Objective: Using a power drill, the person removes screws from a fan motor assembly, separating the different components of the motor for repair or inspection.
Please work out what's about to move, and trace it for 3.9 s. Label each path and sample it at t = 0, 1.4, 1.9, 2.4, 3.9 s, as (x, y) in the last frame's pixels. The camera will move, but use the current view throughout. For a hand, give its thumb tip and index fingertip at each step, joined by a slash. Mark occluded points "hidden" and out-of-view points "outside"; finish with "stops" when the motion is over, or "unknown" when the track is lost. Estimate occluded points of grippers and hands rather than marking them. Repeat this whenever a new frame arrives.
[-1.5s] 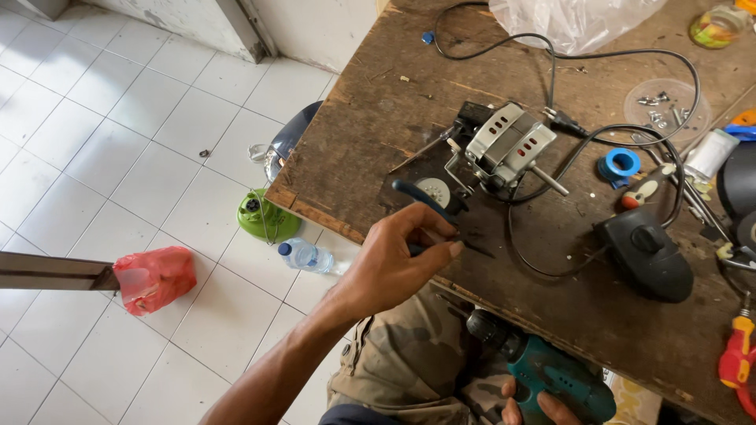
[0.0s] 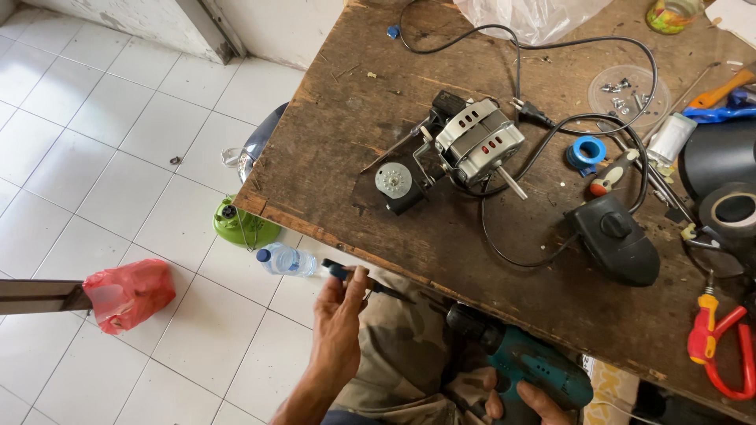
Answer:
blue-handled pliers: (360, 280) (411, 109) (427, 99) (404, 113) (423, 112)
teal cordless drill: (528, 364) (519, 364) (523, 400) (566, 321) (577, 296)
left hand: (357, 271)/(366, 274) (421, 115)/(419, 74) (440, 94)/(453, 77) (411, 108)/(426, 91) (438, 113)/(448, 89)
right hand: (526, 379)/(500, 370) (514, 378)/(488, 367) (564, 396)/(528, 409) (547, 334)/(529, 301) (547, 297)/(545, 276)

